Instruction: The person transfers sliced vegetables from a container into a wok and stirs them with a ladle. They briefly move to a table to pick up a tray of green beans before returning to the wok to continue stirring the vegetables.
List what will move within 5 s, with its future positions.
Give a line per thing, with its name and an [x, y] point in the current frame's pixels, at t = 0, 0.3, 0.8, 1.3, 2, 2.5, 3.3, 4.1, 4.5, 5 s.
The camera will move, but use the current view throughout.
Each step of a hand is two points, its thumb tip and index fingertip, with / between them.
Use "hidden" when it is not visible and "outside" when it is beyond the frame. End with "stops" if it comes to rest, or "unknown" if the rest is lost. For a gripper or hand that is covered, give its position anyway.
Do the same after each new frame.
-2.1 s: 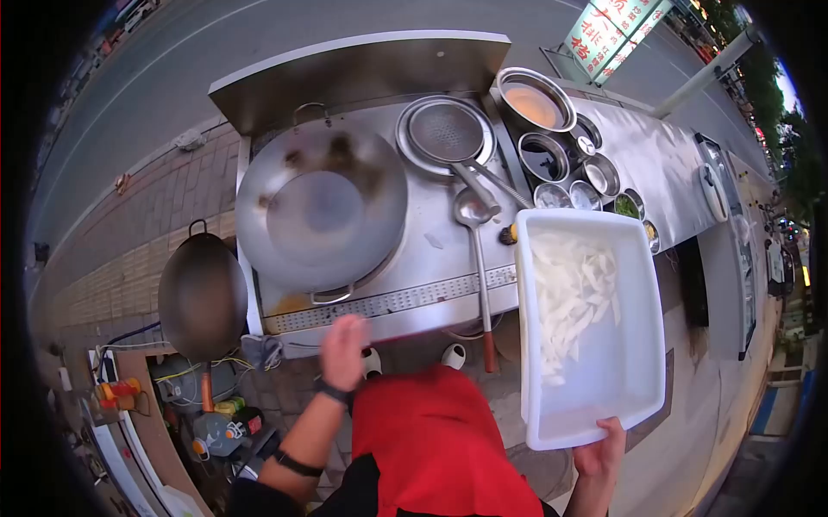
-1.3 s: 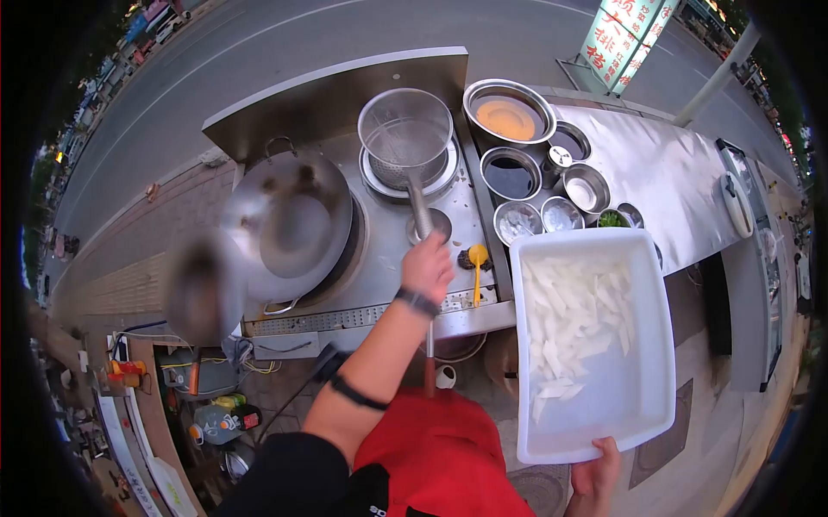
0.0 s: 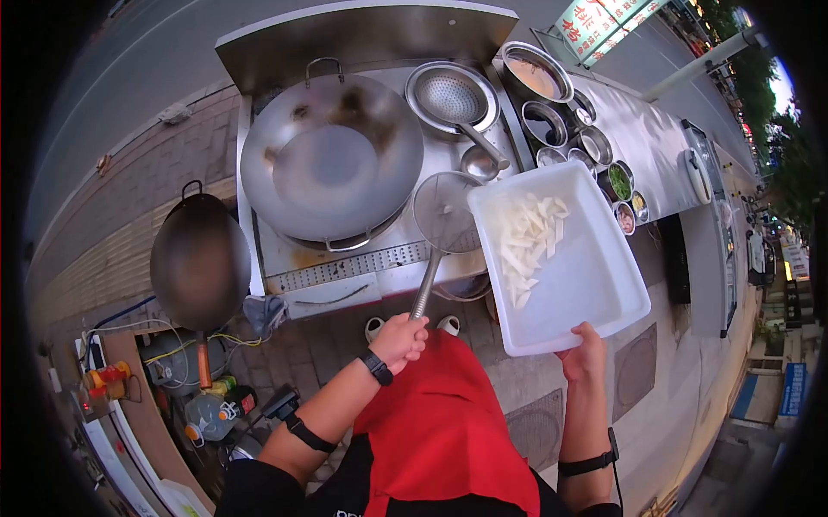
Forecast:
white plastic tub: [556, 258] [559, 252] [572, 236] [563, 218] [577, 197] [587, 179] [597, 185] [395, 92] [328, 79] [333, 58]
wire mesh strainer with metal handle: [446, 226] [448, 225] [443, 227] [438, 228] [451, 236] [462, 221] [430, 222] [260, 156] [236, 185] [228, 178]
sliced white vegetables: [528, 239] [526, 234] [532, 218] [528, 205] [536, 193] [542, 176] [542, 182] [411, 106] [349, 169] [343, 173]
left hand: [424, 322]/[425, 322] [432, 322]/[429, 326] [428, 323]/[425, 325] [425, 333]/[424, 330] [434, 335]/[435, 329] [435, 339]/[438, 331] [361, 360]/[377, 352] [261, 289]/[248, 274] [264, 311]/[258, 300] [255, 304]/[252, 291]
right hand: [576, 329]/[575, 314] [580, 319]/[582, 303] [595, 307]/[608, 286] [602, 285]/[618, 260] [636, 244]/[649, 222] [650, 232]/[659, 213] [668, 256]/[673, 234] [476, 130]/[483, 79] [426, 104]/[408, 57] [444, 68]/[428, 19]

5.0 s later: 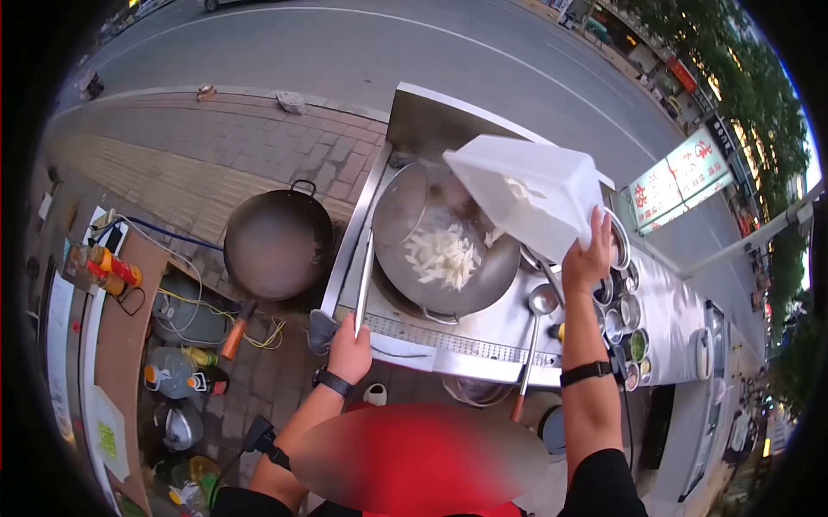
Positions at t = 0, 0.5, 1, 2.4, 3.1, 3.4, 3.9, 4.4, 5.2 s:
white plastic tub: [528, 191] [599, 288] [631, 406] [497, 227] [495, 163] [493, 158] [508, 164] [517, 147] [531, 143]
wire mesh strainer with metal handle: [395, 217] [460, 211] [548, 246] hidden [547, 244] stops
left hand: [363, 326]/[360, 314] [442, 318]/[444, 319] [557, 281]/[553, 289] [427, 265]/[435, 219] [443, 207]/[446, 170] [442, 208]/[443, 157] [452, 207]/[461, 142] [469, 207]/[469, 143] [482, 204]/[489, 156]
right hand: [587, 238]/[597, 206] [624, 351]/[626, 343] [619, 466]/[617, 457] [443, 181]/[442, 161] [447, 218]/[447, 192] [437, 230]/[441, 216] [479, 198]/[491, 191] [470, 199]/[485, 187] [453, 203]/[454, 185]

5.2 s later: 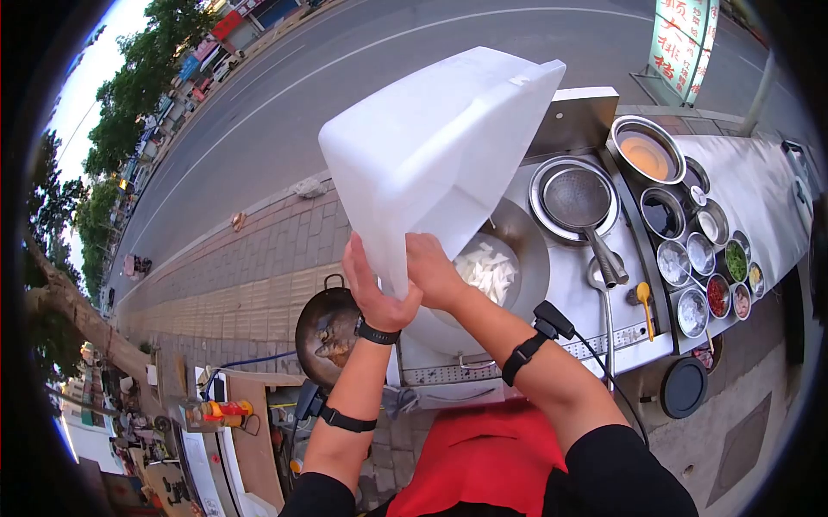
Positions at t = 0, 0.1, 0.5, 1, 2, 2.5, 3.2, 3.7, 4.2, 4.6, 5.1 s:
white plastic tub: [433, 162] [431, 158] [407, 166] [308, 167] [680, 387] [695, 495] [780, 308] [790, 221] stops
left hand: [402, 282]/[369, 240] [404, 281]/[369, 239] [391, 279]/[343, 234] [343, 289]/[304, 258] [661, 464]/[666, 428] [643, 484]/[638, 461] [647, 427]/[646, 431] [685, 446]/[680, 443] [646, 482]/[637, 483] outside outside
right hand: [396, 280]/[385, 264] [398, 281]/[387, 266] [449, 270]/[444, 258] [450, 281]/[446, 252] [668, 497]/[668, 485] [682, 516]/[680, 514] [789, 343]/[787, 341] [764, 330]/[765, 324] [722, 417]/[723, 415] [666, 447]/[666, 436] [580, 303]/[576, 288]

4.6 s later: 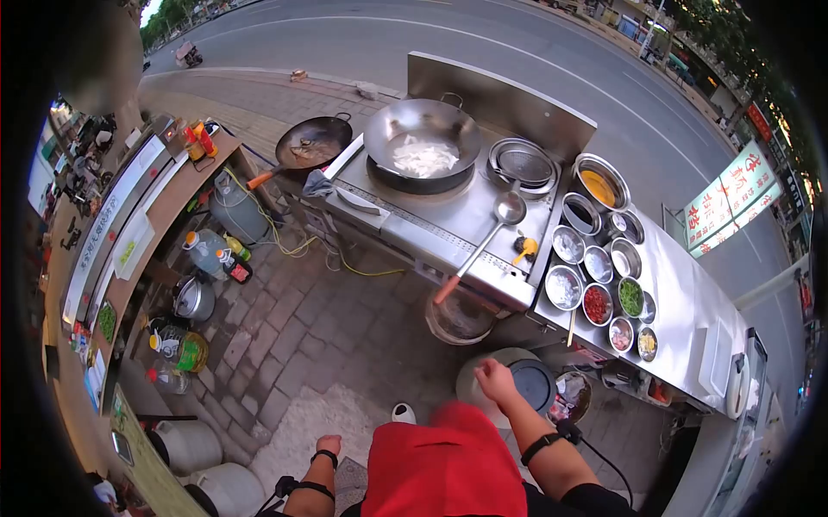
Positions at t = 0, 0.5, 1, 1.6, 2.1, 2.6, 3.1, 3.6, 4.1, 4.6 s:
steel ladle with wooden grip: [481, 247] [481, 247] [481, 247] [481, 247] [487, 247] [435, 187] [433, 171] [420, 161] [418, 170] [436, 165]
grey cloth: [318, 185] [318, 185] [318, 185] [318, 185] [318, 183] [321, 189] [295, 174] [290, 164] [298, 180] [296, 198]
left hand: [343, 440]/[341, 442] [324, 389]/[325, 394] [296, 377]/[296, 384] [286, 313]/[286, 317] [304, 188]/[299, 184] [317, 186]/[312, 187] [287, 170]/[297, 174] [287, 161]/[286, 155] [295, 169]/[300, 174] [292, 187]/[301, 192]
right hand: [478, 371]/[483, 364] [476, 201]/[481, 193] [482, 183]/[488, 184] [469, 178]/[471, 180] [449, 265]/[461, 268] [393, 198]/[404, 195] [431, 189]/[436, 173] [408, 165]/[408, 165] [406, 188]/[420, 177] [430, 179]/[441, 170]

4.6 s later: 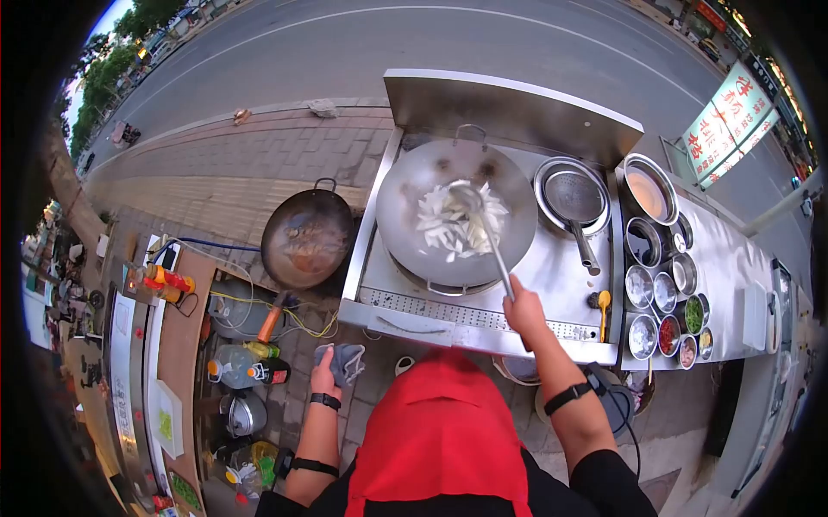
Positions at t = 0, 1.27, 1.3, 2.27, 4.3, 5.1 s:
steel ladle with wooden grip: [494, 252] [526, 266] [513, 260] [329, 285] [230, 291] [327, 286]
grey cloth: [342, 363] [358, 310] [356, 309] [345, 306] stops
left hand: [327, 349]/[340, 347] [358, 314]/[352, 303] [358, 314]/[351, 303] [244, 335]/[239, 324] [102, 245]/[104, 226] [271, 414]/[271, 420]
right hand: [509, 299]/[515, 276] [499, 352]/[504, 328] [494, 354]/[501, 332] [308, 315]/[316, 305] [162, 336]/[180, 331] [315, 315]/[322, 305]

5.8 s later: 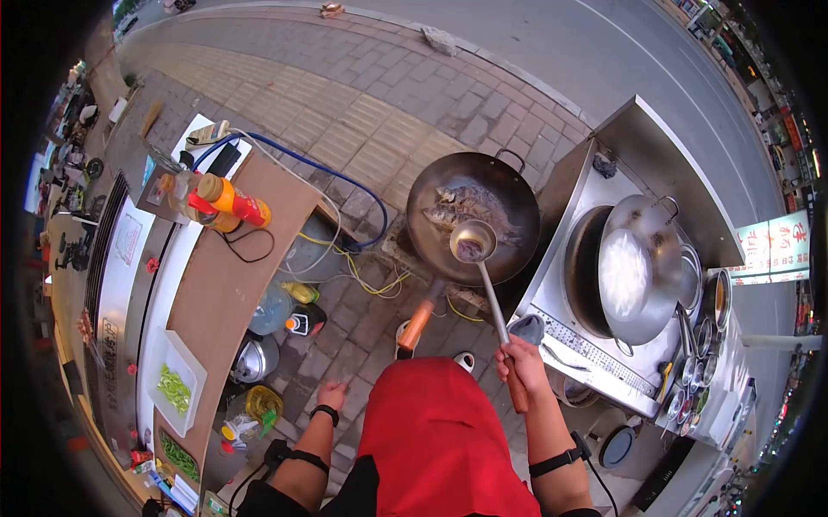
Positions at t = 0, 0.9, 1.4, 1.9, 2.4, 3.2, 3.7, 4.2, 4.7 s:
steel ladle with wooden grip: [492, 297] [496, 296] [480, 298] [509, 269] [515, 270] [499, 293] [487, 283] [501, 297] [482, 301]
left hand: [344, 385]/[341, 392] [338, 369]/[334, 378] [330, 376]/[327, 384] [325, 373]/[322, 380] [347, 358]/[344, 367] [334, 380]/[331, 386] [340, 365]/[336, 373] [336, 377]/[333, 384] [334, 374]/[331, 382]
right hand: [504, 344]/[502, 347] [488, 343]/[497, 329] [490, 339]/[486, 340] [496, 307]/[506, 295] [511, 323]/[524, 301] [504, 363]/[515, 336] [492, 342]/[502, 318] [497, 346]/[505, 332] [486, 338]/[482, 338]

